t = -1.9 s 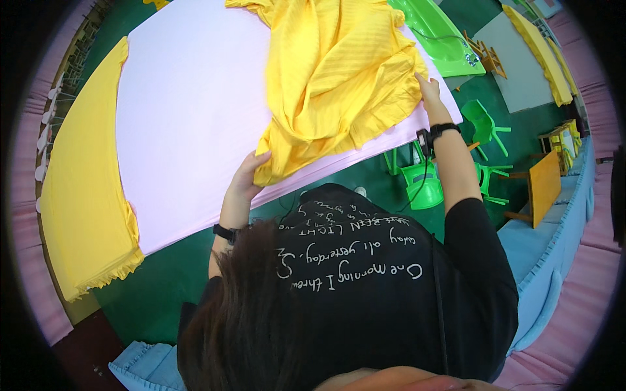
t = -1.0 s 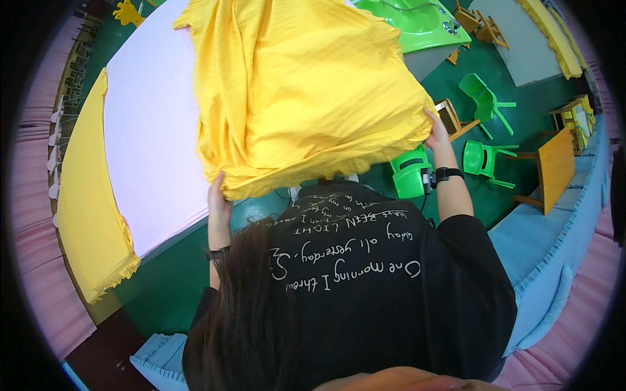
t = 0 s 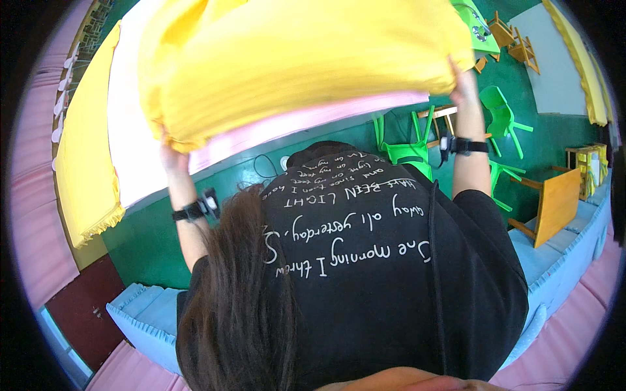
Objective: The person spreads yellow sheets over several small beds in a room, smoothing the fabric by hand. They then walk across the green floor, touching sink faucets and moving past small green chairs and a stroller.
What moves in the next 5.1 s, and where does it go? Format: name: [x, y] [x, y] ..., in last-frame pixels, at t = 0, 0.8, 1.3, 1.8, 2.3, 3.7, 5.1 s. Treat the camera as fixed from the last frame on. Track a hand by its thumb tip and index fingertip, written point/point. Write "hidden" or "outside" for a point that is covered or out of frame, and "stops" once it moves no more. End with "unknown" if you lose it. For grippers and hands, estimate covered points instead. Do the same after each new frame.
yellow ruffled sheet: [303, 49] [277, 62] [240, 46] [155, 81] [184, 80] [179, 108] [190, 100]
left hand: [173, 130]/[179, 120] [192, 146]/[198, 140] [141, 124]/[151, 101] [80, 181]/[75, 167] [122, 150]/[132, 142] [127, 168]/[130, 165] [97, 164]/[101, 160]
right hand: [440, 66]/[444, 60] [428, 85]/[455, 81] [323, 128]/[311, 89] [330, 125]/[318, 87] [335, 122]/[320, 81] [331, 117]/[323, 81] unknown

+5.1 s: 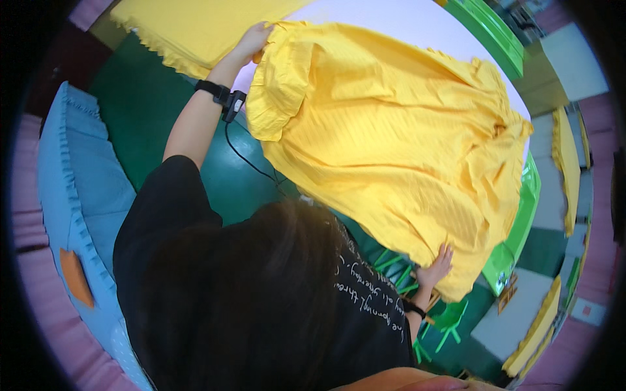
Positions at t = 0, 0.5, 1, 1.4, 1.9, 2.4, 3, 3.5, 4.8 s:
yellow ruffled sheet: [396, 142] [404, 148] [384, 138] [386, 139] [367, 159] [359, 155] [388, 147] [397, 147] [439, 143]
left hand: [273, 23]/[274, 24] [258, 74]/[271, 77] [224, 59]/[232, 56] [217, 73]/[214, 72] [210, 65]/[212, 64] [231, 50]/[243, 54] [228, 45]/[230, 46] [246, 62]/[248, 47] [293, 129]/[309, 121]

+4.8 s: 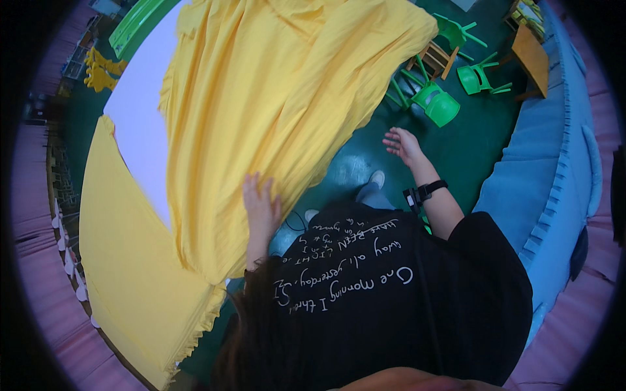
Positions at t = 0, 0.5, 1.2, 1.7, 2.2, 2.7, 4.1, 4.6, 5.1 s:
left hand: [271, 195]/[262, 179] [372, 101]/[366, 76] [411, 47]/[410, 46] [504, 84]/[504, 84] [503, 53]/[502, 55] [508, 31]/[507, 33] outside outside outside
right hand: [395, 128]/[391, 130] [465, 134]/[460, 134] [502, 126]/[497, 125] [534, 174]/[531, 173] [540, 126]/[536, 125] [541, 78]/[537, 77] outside unknown

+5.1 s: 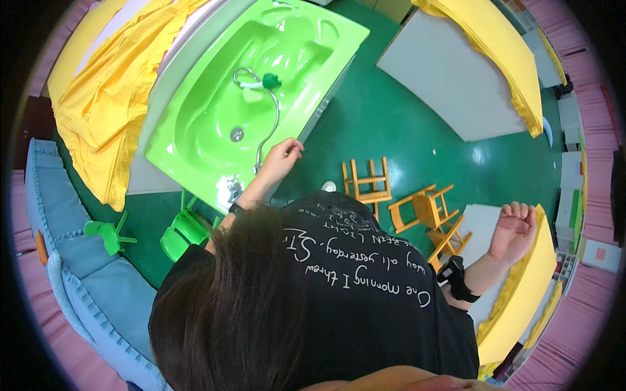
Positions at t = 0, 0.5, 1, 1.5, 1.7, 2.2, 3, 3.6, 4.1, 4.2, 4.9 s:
yellow ruffled sheet: [108, 108] [108, 108] [108, 108] [108, 108] [108, 108] [108, 108] [108, 108] [116, 100] [125, 78] [122, 76] [139, 63]
left hand: [297, 149]/[301, 150] [324, 35]/[328, 36] [343, 6]/[346, 6] [366, 1]/[369, 1] outside outside outside [207, 12]/[203, 18] outside outside outside
right hand: [534, 214]/[531, 212] [520, 135]/[518, 134] [533, 54]/[531, 51] [527, 40]/[525, 40] [511, 27]/[509, 25] outside outside outside outside outside outside

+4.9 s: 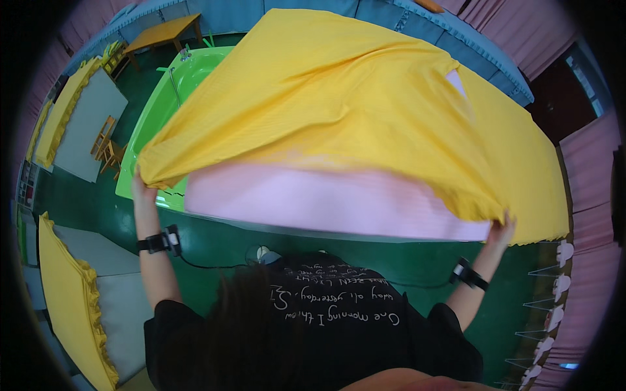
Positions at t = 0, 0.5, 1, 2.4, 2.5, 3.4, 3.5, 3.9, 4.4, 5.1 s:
yellow ruffled sheet: [328, 103] [339, 153] [332, 157] [337, 143] [340, 142] [358, 145] [358, 145] [358, 145] [482, 192] [498, 187]
left hand: [139, 164]/[148, 156] [184, 203]/[188, 200] [184, 201]/[185, 197] [197, 212]/[210, 203] [199, 213]/[212, 204] [257, 243]/[261, 247] [306, 252]/[308, 254] [395, 252]/[396, 254] [453, 244]/[454, 245] [471, 227]/[470, 230]
right hand: [505, 212]/[511, 208] [507, 260]/[509, 259] [493, 266]/[492, 267] [359, 233]/[357, 236] [359, 234]/[357, 236] [393, 274]/[389, 274] [414, 286]/[410, 285] [459, 283]/[456, 281] [486, 238]/[481, 240] [482, 240]/[483, 235]

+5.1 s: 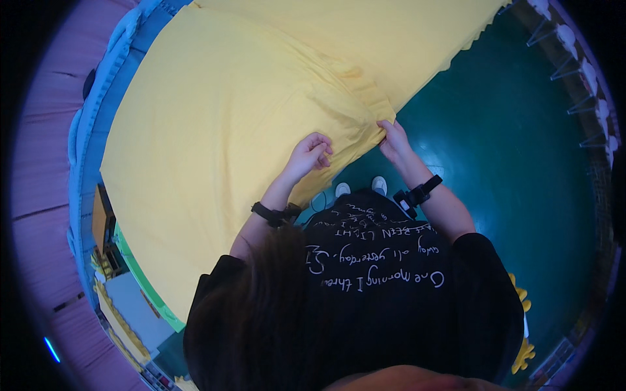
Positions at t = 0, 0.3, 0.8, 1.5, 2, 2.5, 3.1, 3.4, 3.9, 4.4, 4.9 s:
yellow ruffled sheet: [225, 142] [233, 130] [222, 149] [211, 152] [212, 184] [211, 209] [204, 266] [204, 266] [204, 266] [204, 266] hidden
left hand: [325, 147]/[330, 148] [347, 169]/[352, 166] [328, 147]/[339, 138] [303, 130]/[313, 110] [331, 130]/[342, 115] [349, 141]/[369, 152] [290, 300]/[292, 294] [324, 351]/[322, 347] [373, 351]/[370, 348] [390, 346]/[387, 344] [399, 365]/[396, 363]
right hand: [378, 123]/[377, 111] [367, 124]/[362, 111] [334, 133]/[325, 140] [262, 37]/[253, 43] [307, 89]/[298, 102] [356, 108]/[353, 95] [356, 127]/[360, 115] [308, 245]/[307, 240] [279, 316]/[281, 313] [289, 329]/[290, 326] [317, 361]/[318, 357]

